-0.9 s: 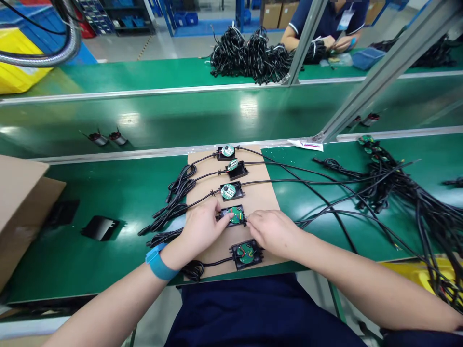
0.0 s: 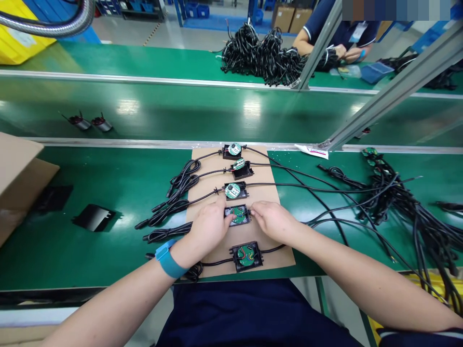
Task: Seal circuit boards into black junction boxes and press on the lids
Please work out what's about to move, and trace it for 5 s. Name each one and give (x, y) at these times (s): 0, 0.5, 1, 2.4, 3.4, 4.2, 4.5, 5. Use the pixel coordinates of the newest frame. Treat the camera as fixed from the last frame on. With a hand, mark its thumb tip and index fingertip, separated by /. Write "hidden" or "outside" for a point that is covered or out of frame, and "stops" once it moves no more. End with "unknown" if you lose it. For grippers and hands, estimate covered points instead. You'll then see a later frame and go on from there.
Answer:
black junction box with circuit board and cables: (237, 215) (238, 215) (237, 216) (237, 225) stops
left hand: (231, 215)/(227, 211) (231, 215)/(227, 208) (232, 217)/(228, 209) (237, 235)/(232, 220) (230, 227)/(232, 219) (222, 229)/(223, 234) (226, 228)/(229, 231) (226, 224)/(222, 236)
right hand: (254, 211)/(251, 214) (255, 217)/(253, 218) (254, 217)/(253, 220) (245, 225)/(245, 230) (242, 226)/(245, 232) (242, 238)/(242, 233) stops

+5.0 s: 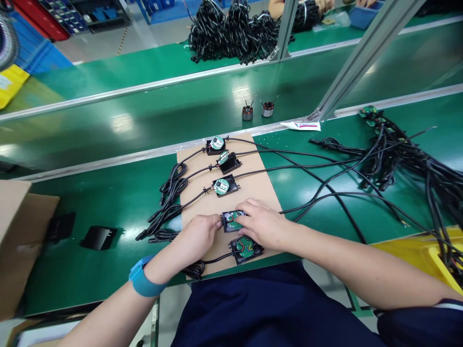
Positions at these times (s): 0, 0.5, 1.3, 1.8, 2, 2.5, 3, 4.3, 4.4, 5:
black junction box with circuit board and cables: (224, 186) (224, 186) (224, 186) (224, 186) (224, 186) (223, 186) (225, 186) (228, 196) stops
left hand: (220, 222)/(218, 234) (217, 224)/(220, 229) (221, 238)/(228, 228) (221, 237)/(229, 231) (224, 240)/(225, 231) (206, 192)/(205, 190) (219, 185)/(212, 192) (223, 197)/(219, 191) stops
right hand: (238, 232)/(237, 225) (238, 230)/(231, 222) (256, 227)/(242, 223) (248, 232)/(245, 229) (248, 219)/(239, 220) (239, 180)/(234, 181) (247, 182)/(246, 189) (242, 194)/(241, 200) (243, 195)/(243, 201) (246, 200)/(246, 202)

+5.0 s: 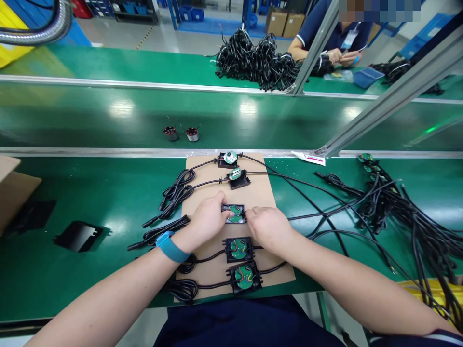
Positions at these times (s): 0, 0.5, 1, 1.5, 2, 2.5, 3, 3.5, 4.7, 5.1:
black junction box with circuit board and cables: (234, 214) (235, 218) (236, 221) (236, 221) (238, 221) (237, 222) (237, 221) (239, 222) (239, 222) (235, 221)
left hand: (229, 212)/(226, 207) (230, 216)/(227, 210) (231, 225)/(230, 215) (234, 230)/(233, 217) (235, 235)/(233, 222) (234, 235)/(235, 220) (231, 224)/(233, 215) (231, 224)/(232, 216) (231, 225)/(230, 214) (231, 225)/(228, 211)
right hand: (251, 221)/(250, 222) (249, 219)/(250, 222) (253, 223)/(256, 229) (254, 222)/(259, 231) (254, 222)/(256, 231) (251, 221)/(254, 231) (253, 231)/(256, 241) (255, 222)/(255, 230) (250, 231)/(244, 218) (238, 239)/(237, 223)

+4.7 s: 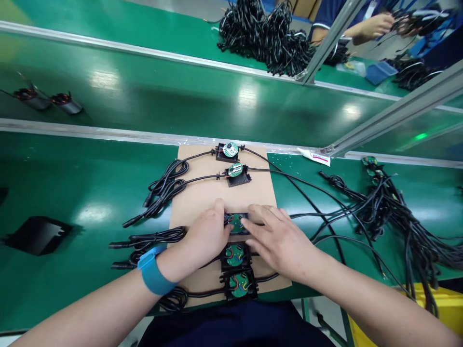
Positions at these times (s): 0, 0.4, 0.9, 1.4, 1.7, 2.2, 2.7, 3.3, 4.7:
left hand: (227, 226)/(226, 214) (227, 227)/(224, 211) (220, 225)/(220, 233) (218, 223)/(222, 226) (216, 226)/(216, 232) (223, 222)/(219, 225) (231, 226)/(217, 234) (221, 177)/(220, 175) (228, 176)/(224, 172)
right hand: (249, 236)/(243, 220) (235, 244)/(234, 225) (233, 250)/(235, 228) (234, 252)/(235, 227) (235, 253)/(234, 226) (235, 258)/(234, 223) (241, 277)/(233, 231) (251, 176)/(246, 177) (254, 180)/(258, 185)

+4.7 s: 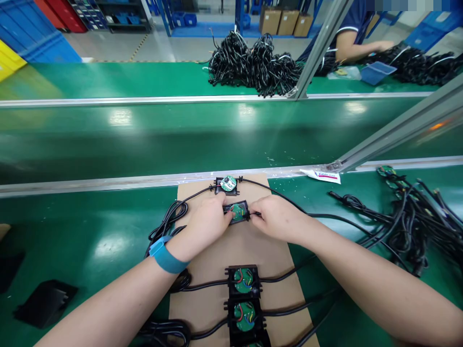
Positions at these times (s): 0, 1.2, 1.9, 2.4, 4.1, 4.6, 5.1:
black junction box with circuit board and cables: (237, 212) (242, 225) (240, 227) (242, 231) (248, 237) (238, 241) (242, 241)
left hand: (231, 211)/(226, 208) (235, 237)/(234, 218) (235, 223)/(232, 217) (235, 227)/(229, 225) (244, 240)/(239, 239) (223, 244)/(220, 245) (227, 241)/(225, 251)
right hand: (258, 216)/(263, 222) (263, 223)/(266, 233) (260, 231)/(267, 241) (259, 235)/(255, 239) unknown

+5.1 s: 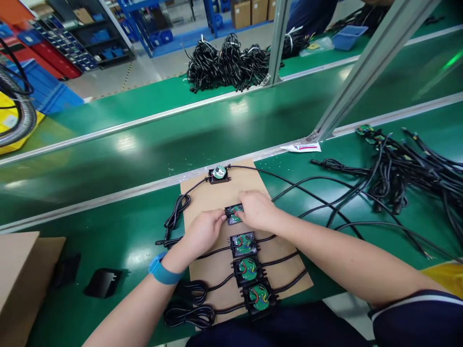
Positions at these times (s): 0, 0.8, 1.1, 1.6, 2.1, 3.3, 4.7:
black junction box with circuit board and cables: (218, 173) (218, 173) (218, 173) (218, 173) (218, 173) (218, 173) (226, 191)
left hand: (224, 216)/(224, 225) (223, 226)/(224, 223) (222, 228)/(224, 226) (224, 218)/(225, 216) (228, 217)/(226, 212) (220, 205)/(216, 208) (223, 190)/(213, 190)
right hand: (237, 212)/(241, 202) (239, 212)/(245, 210) (237, 212)/(243, 210) (239, 230)/(230, 213) (230, 242)/(231, 217) (233, 213)/(236, 211) (240, 190)/(240, 194)

